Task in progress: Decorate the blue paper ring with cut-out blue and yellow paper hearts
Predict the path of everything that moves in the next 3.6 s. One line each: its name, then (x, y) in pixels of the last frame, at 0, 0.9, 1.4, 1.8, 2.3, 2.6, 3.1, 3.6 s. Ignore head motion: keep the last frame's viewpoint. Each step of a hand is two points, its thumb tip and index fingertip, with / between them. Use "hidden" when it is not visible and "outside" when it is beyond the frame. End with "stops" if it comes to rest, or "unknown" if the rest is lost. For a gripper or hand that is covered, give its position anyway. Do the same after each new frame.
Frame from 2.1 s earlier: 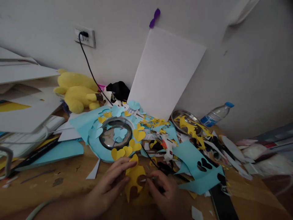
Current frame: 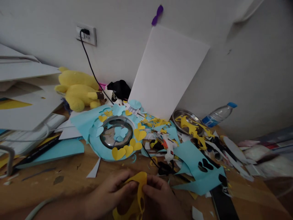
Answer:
yellow paper scrap with heart cut-outs: (134, 196) (126, 200) (129, 203) (128, 203) (151, 174) (150, 164) (138, 162) (181, 113)
left hand: (137, 183)/(135, 191) (135, 175)/(137, 188) (138, 197)/(135, 192) (137, 181)/(134, 191) (136, 180)/(140, 176) (137, 211)/(146, 205) (138, 197)/(137, 189) (132, 178)/(131, 184)
right hand: (143, 187)/(139, 182) (145, 191)/(141, 190) (148, 185)/(141, 186) (145, 188)/(146, 192) (163, 174)/(157, 176) (159, 180)/(154, 178) (154, 175)/(153, 176) (182, 117)/(182, 118)

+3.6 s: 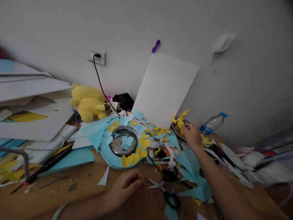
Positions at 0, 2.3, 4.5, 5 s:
yellow paper scrap with heart cut-outs: (180, 122) (179, 130) stops
blue paper sheet with heart cut-outs: (192, 171) (164, 199) (154, 189) (157, 190)
left hand: (144, 179)/(141, 187) (142, 170)/(151, 184) (142, 179)/(144, 161) (145, 183)/(148, 175)
right hand: (182, 125)/(182, 126) (173, 194)/(174, 197) unknown

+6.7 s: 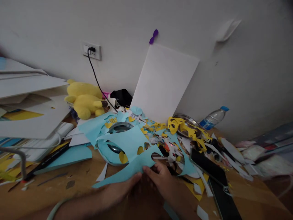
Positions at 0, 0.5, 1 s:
right hand: (143, 165)/(147, 171) (147, 163)/(149, 174) (171, 183)/(165, 184)

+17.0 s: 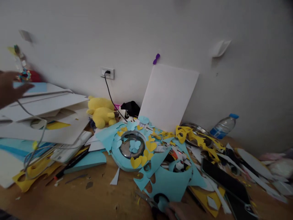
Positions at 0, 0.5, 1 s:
small blue paper cut-out: hidden (138, 177) (130, 188)

